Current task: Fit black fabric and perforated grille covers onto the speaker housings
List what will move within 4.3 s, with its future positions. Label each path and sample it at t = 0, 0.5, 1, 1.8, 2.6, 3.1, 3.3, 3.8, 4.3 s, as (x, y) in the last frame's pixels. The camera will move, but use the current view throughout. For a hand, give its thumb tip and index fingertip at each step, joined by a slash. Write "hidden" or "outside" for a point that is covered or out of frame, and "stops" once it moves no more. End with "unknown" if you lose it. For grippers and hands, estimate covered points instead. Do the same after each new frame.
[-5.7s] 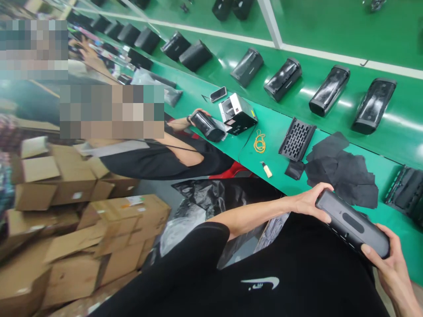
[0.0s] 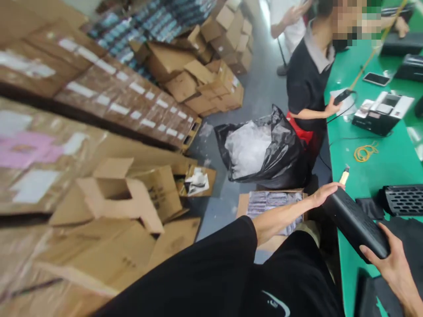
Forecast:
black speaker housing: (356, 224) (362, 225) (365, 229) (354, 226) (373, 287) outside outside outside outside
left hand: (338, 187)/(345, 190) (347, 191)/(346, 195) (355, 197)/(351, 194) (345, 196)/(344, 193) (366, 255)/(375, 228) (374, 287)/(398, 265) (364, 287)/(388, 267) (359, 273)/(381, 258) (362, 273)/(376, 253)
right hand: (364, 241)/(378, 225) (367, 252)/(386, 220) (364, 250)/(383, 227) (356, 246)/(371, 232) outside/(389, 291) outside outside outside outside

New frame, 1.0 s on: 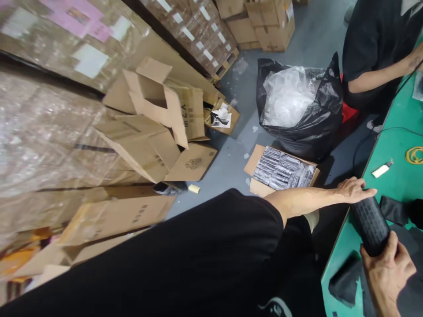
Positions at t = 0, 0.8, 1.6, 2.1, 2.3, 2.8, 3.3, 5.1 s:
black speaker housing: (370, 225) (361, 218) (359, 271) (360, 306) (348, 299) (347, 292) (348, 289) (351, 291)
left hand: (374, 195)/(369, 190) (366, 189)/(364, 186) (373, 247)/(385, 229) (374, 275)/(397, 267) (363, 270)/(385, 264) (363, 257)/(381, 254) (365, 258)/(377, 248) (363, 270)/(378, 250)
right hand: (361, 240)/(392, 231) (354, 234)/(378, 230) (376, 304)/(366, 278) outside outside outside outside (336, 307)/(345, 316)

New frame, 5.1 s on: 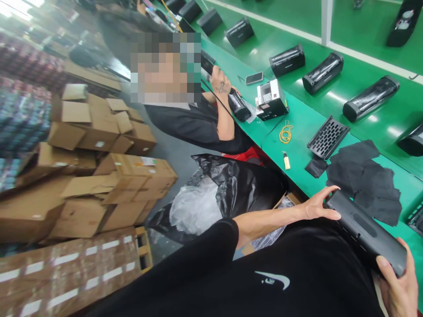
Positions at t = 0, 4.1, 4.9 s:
black speaker housing: (365, 232) outside hidden
black perforated grille cover: hidden (419, 211) (368, 195)
left hand: (342, 220)/(342, 189) outside/(422, 172) (359, 184)/(367, 177)
right hand: (374, 254)/(394, 240) (403, 201)/(414, 204) (399, 220)/(409, 219)

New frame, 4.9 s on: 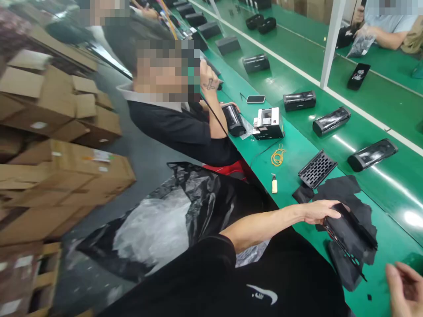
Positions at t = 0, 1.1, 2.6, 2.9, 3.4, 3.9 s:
black perforated grille cover: (350, 233) (353, 255) (358, 252) (356, 251) (359, 252) (364, 262)
black fabric piece: hidden (353, 254) (358, 252) (356, 251) (359, 252) (364, 262)
left hand: (344, 222)/(350, 214) (335, 230)/(347, 224) (341, 230)/(351, 219) (340, 229)/(350, 219) (340, 228)/(352, 218) (343, 231)/(353, 221)
right hand: (377, 261)/(385, 259) (373, 269)/(375, 274) unknown

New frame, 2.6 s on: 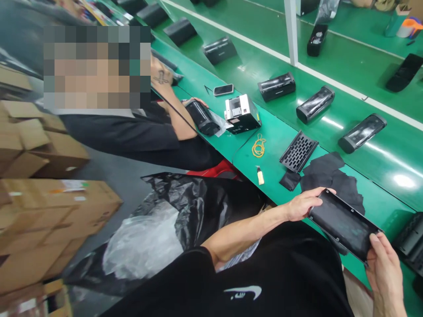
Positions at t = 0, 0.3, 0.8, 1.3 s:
black perforated grille cover: (344, 225) (344, 223) (346, 224) (350, 232)
black fabric piece: (344, 225) (344, 223) (346, 224) (350, 232)

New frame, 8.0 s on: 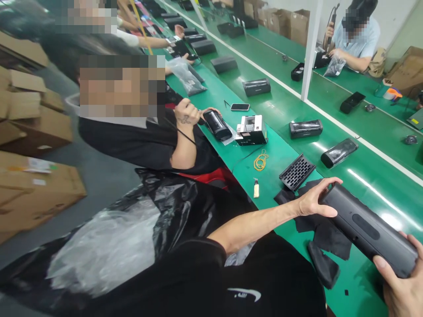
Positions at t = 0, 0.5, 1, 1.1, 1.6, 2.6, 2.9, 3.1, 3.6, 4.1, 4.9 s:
black speaker housing: (369, 231) (358, 226) (340, 232) (338, 236) (337, 244) (391, 208) (408, 197) (408, 197) (408, 197) (408, 197) hidden
black perforated grille cover: hidden hidden (342, 227) (340, 231) (340, 237) (392, 209) (405, 202) (413, 198) (413, 198) (413, 198) hidden
black perforated grille cover: hidden hidden hidden hidden hidden hidden hidden hidden (415, 314) (409, 303) (354, 231)
left hand: (339, 219)/(344, 183) (331, 211)/(336, 183) (330, 201)/(329, 197) (328, 202)/(326, 199) (330, 212)/(326, 208) unknown
right hand: (372, 253)/(407, 237) (369, 247)/(391, 230) (363, 244)/(361, 235) (360, 247)/(358, 238) (352, 259)/(356, 249) unknown

